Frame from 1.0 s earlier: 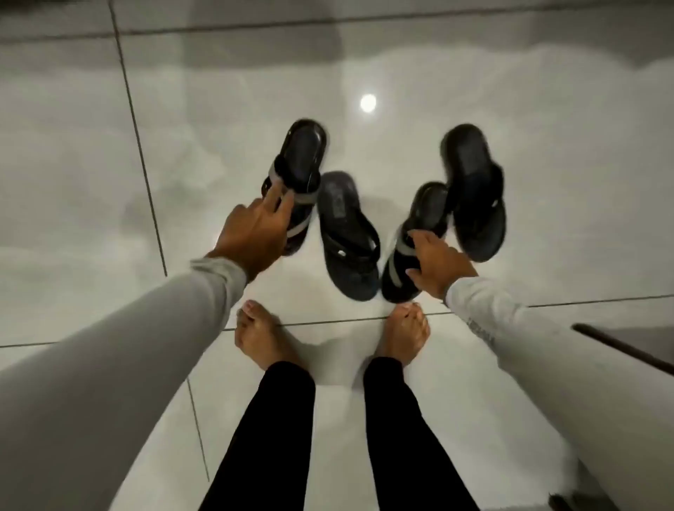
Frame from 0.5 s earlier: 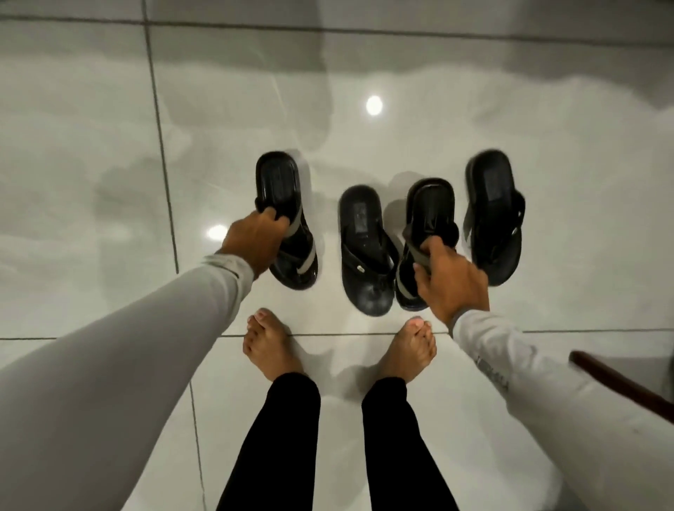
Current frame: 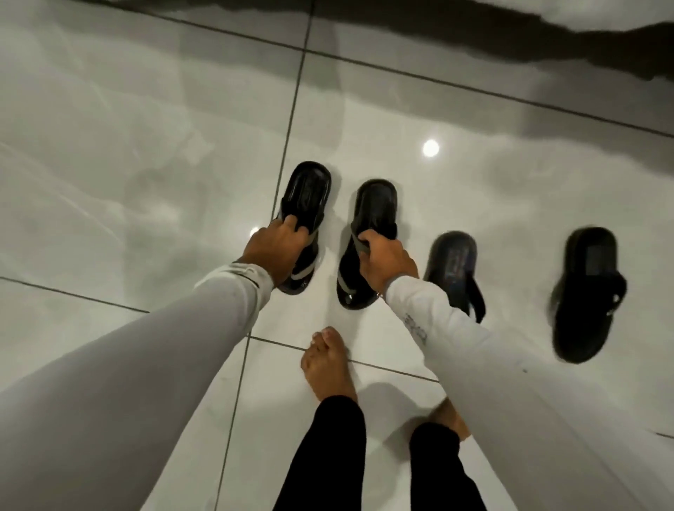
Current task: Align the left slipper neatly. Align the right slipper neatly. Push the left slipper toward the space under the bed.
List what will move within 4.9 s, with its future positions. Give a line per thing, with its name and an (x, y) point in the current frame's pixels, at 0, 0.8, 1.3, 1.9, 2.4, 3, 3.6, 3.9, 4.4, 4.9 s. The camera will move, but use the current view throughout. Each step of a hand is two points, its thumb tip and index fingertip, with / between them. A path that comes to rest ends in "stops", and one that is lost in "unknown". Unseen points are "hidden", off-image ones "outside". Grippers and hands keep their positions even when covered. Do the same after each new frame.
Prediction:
black sandal with grey straps: (366, 243) (347, 236) stops
black flip-flop: (453, 292) (453, 292) (453, 292) (456, 286) (496, 268) (503, 260) (613, 214) (637, 214) stops
black flip-flop: (587, 294) (587, 294) (587, 294) (586, 291) (554, 275) (559, 273) (672, 228) outside outside outside
left hand: (285, 252)/(295, 234) (297, 267)/(297, 228) (345, 272)/(348, 246) (480, 323)/(475, 307) (508, 309)/(507, 293) (519, 301)/(527, 284) (650, 251)/(656, 229) (672, 253)/outside (652, 277)/(656, 229) (438, 285)/(418, 231)
right hand: (364, 255)/(362, 241) (352, 266)/(368, 259) (428, 311)/(449, 284) (583, 325)/(587, 316) (559, 309)/(552, 300) (565, 310)/(558, 292) outside outside outside (504, 286)/(519, 226)

